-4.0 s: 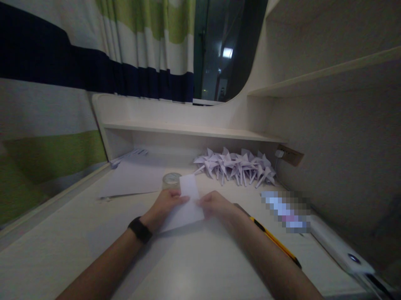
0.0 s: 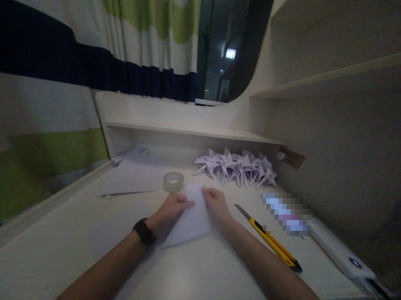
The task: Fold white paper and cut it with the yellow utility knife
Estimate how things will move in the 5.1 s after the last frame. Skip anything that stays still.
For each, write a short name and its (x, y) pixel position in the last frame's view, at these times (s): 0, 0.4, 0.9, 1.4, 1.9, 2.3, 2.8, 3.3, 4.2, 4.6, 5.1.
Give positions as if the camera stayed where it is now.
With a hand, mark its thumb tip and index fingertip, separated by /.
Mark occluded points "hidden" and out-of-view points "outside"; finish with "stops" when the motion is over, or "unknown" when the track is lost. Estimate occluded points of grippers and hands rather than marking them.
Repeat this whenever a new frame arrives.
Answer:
folded white paper: (192, 219) (197, 221) (203, 236) (206, 236) (209, 230) (206, 236) (192, 223) (196, 220) (207, 225) (207, 216) (206, 236)
left hand: (196, 202)/(191, 211) (185, 189)/(187, 194) (194, 215)/(191, 220) (192, 216)/(191, 220) (192, 206)/(188, 214) (193, 215)/(189, 221) (181, 203)/(176, 209) (184, 203)/(177, 210) (187, 214)/(184, 218) (184, 194)/(185, 198) (195, 216)/(192, 221)
right hand: (202, 188)/(204, 199) (198, 200)/(202, 204) (196, 219)/(199, 220) (200, 219)/(199, 220) (204, 213)/(204, 214) (200, 218)/(199, 220) (209, 209)/(208, 213) (204, 198)/(201, 197) (205, 207)/(206, 209) (207, 200)/(210, 204) (202, 217)/(201, 219)

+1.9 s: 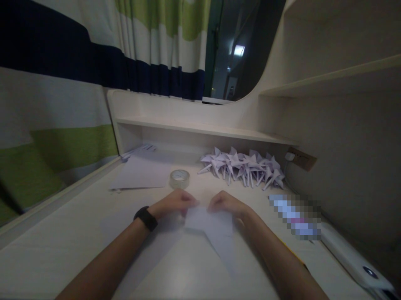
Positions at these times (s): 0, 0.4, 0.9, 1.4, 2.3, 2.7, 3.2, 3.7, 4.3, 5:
folded white paper: (214, 228) (212, 234) (197, 220) (201, 217) (213, 224) (213, 214) (211, 234) (209, 235) (204, 221) (209, 224)
left hand: (197, 203)/(194, 212) (198, 213)/(194, 218) (187, 200)/(182, 206) (190, 200)/(183, 207) (193, 211)/(190, 215) (190, 191)/(191, 196) (201, 214)/(198, 218) (197, 214)/(192, 219) (191, 204)/(186, 211) (179, 208)/(174, 215)
right hand: (210, 211)/(210, 212) (205, 216)/(205, 217) (214, 208)/(214, 211) (210, 196)/(206, 195) (211, 205)/(212, 207) (213, 199)/(216, 203) (207, 215)/(207, 217) (212, 217)/(210, 218) (216, 192)/(213, 196) (212, 210)/(212, 209)

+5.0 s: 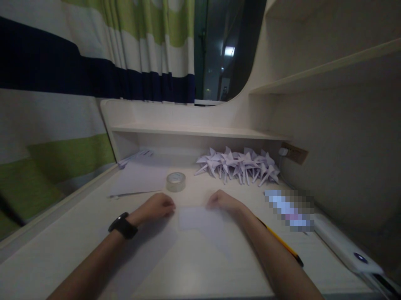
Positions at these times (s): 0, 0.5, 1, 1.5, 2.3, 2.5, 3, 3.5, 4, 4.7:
folded white paper: (206, 223) (203, 217) (206, 206) (204, 211) (203, 196) (209, 210) (213, 204) (216, 197) (206, 210) (206, 205)
flat white paper sheet: (139, 246) (129, 238) (103, 233) (106, 228) stops
left hand: (176, 209)/(170, 217) (151, 247)/(164, 232) (126, 237)/(138, 230) (168, 218)/(174, 208) (195, 203)/(195, 200) (197, 210)/(198, 208) (198, 206)/(196, 211) (192, 201)/(191, 205) (196, 201)/(193, 208) (194, 203)/(198, 200)
right hand: (208, 209)/(208, 209) (205, 205)/(206, 207) (210, 194)/(208, 196) (207, 194)/(206, 196) (220, 179)/(221, 175) (210, 189)/(212, 194) (215, 188)/(218, 193) (220, 185)/(223, 190) (210, 193)/(211, 194) (239, 188)/(238, 190)

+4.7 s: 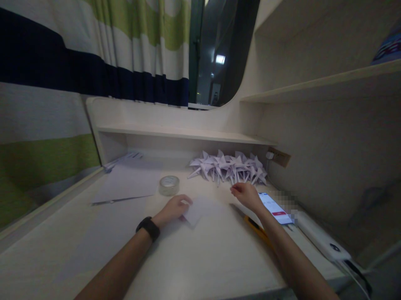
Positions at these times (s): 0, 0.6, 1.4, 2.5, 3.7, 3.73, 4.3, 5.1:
folded white paper: (200, 208) (205, 202) (205, 205) (207, 210) (208, 214) stops
yellow utility knife: (255, 227) (249, 216) (249, 222) (219, 220) (223, 227) (223, 227) (223, 227) (222, 232)
left hand: (189, 207)/(192, 204) (192, 212)/(195, 206) (201, 220)/(196, 221) (202, 211)/(205, 210) (207, 222)/(207, 210) (207, 222)/(207, 210) (209, 225)/(214, 216) unknown
right hand: (232, 190)/(231, 193) (248, 218)/(247, 216) (251, 225)/(252, 227) (220, 223)/(221, 225) (226, 228)/(223, 226) (226, 228)/(223, 226) (227, 229)/(223, 228) (227, 235)/(223, 233)

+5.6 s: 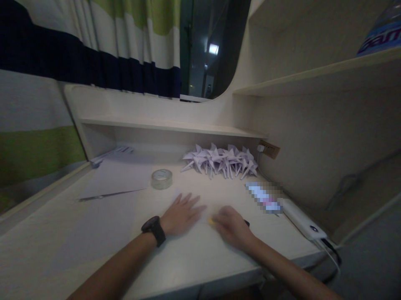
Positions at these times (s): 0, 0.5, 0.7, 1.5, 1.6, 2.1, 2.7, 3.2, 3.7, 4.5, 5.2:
folded white paper: (199, 205) (199, 205) (199, 204) (199, 205) (199, 205) (199, 206) (198, 212) (198, 212) (199, 205) (195, 195) (198, 198)
yellow utility knife: (213, 222) (213, 219) (213, 219) (213, 219) (213, 218) (215, 224) (217, 226) (217, 226) (218, 226) (225, 209) (223, 209)
right hand: (216, 225)/(213, 222) (214, 220)/(211, 219) (215, 221)/(211, 219) (214, 221)/(209, 219) (214, 220)/(209, 218) (216, 226)/(212, 223) (218, 228)/(215, 226) (218, 229)/(214, 225) (219, 228)/(215, 225) (228, 212)/(225, 209) (224, 213)/(223, 213)

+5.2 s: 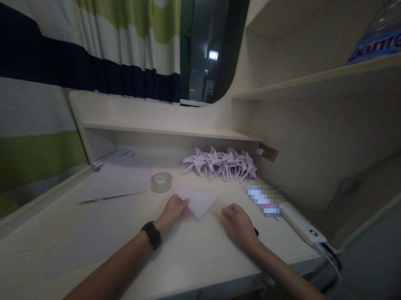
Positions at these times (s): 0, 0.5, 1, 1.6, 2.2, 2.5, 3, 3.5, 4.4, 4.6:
folded white paper: (197, 201) (203, 210) (197, 208) (199, 212) (200, 213) (200, 214) (199, 215) (199, 217) (197, 221) (193, 218)
yellow utility knife: (222, 212) (215, 215) (209, 215) (207, 220) (207, 223) (207, 223) (207, 225) (207, 226) (208, 228) (210, 230)
left hand: (192, 199)/(187, 200) (204, 228)/(206, 210) (200, 218)/(203, 208) (198, 217)/(204, 209) (198, 217)/(204, 208) (198, 218)/(203, 208) (198, 219)/(204, 209) (196, 217)/(203, 209) (196, 217)/(203, 210) (191, 204)/(196, 197)
right hand: (223, 216)/(222, 217) (216, 217)/(216, 218) (210, 217)/(208, 217) (209, 222)/(208, 221) (211, 227)/(210, 228) (211, 226)/(208, 227) (209, 228)/(208, 228) (208, 228)/(208, 230) (208, 229)/(206, 229) (210, 233)/(208, 230)

